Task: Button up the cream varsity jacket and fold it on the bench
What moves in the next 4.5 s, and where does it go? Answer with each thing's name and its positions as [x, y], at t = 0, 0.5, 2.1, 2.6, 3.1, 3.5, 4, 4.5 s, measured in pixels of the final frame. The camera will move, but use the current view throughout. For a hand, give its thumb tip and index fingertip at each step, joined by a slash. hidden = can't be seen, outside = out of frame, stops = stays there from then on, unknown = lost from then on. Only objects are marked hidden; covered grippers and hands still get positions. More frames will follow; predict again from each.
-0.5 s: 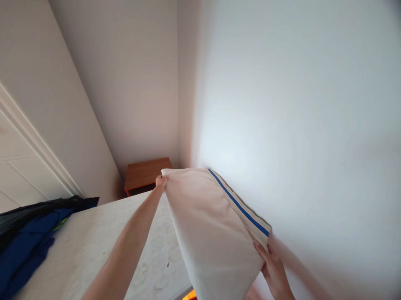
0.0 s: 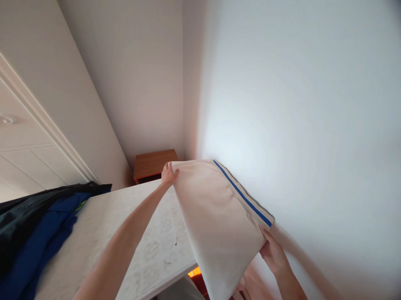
cream varsity jacket with blue stripe: [221, 216] [217, 215] [211, 202] [217, 210] stops
left hand: [178, 170]/[173, 164] [185, 178]/[182, 171] [217, 219]/[215, 198] [218, 218]/[215, 201] [231, 269]/[221, 229] [226, 267]/[220, 230] [223, 267]/[219, 232] [221, 266]/[218, 234]
right hand: [260, 224]/[258, 221] [263, 231]/[264, 229] [200, 159]/[203, 164] [192, 177]/[191, 170] [193, 180]/[194, 175] [182, 194]/[181, 187] stops

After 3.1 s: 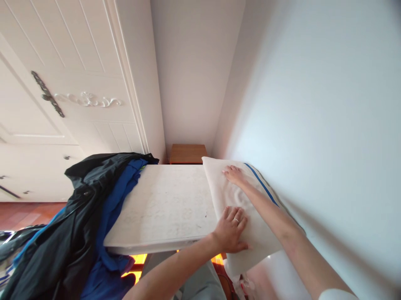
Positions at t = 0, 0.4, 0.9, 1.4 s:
left hand: [253, 250]/[247, 217] [246, 249]/[246, 218] [244, 248]/[244, 219] [242, 246]/[243, 221]
right hand: [224, 172]/[225, 168] [214, 180]/[212, 175] stops

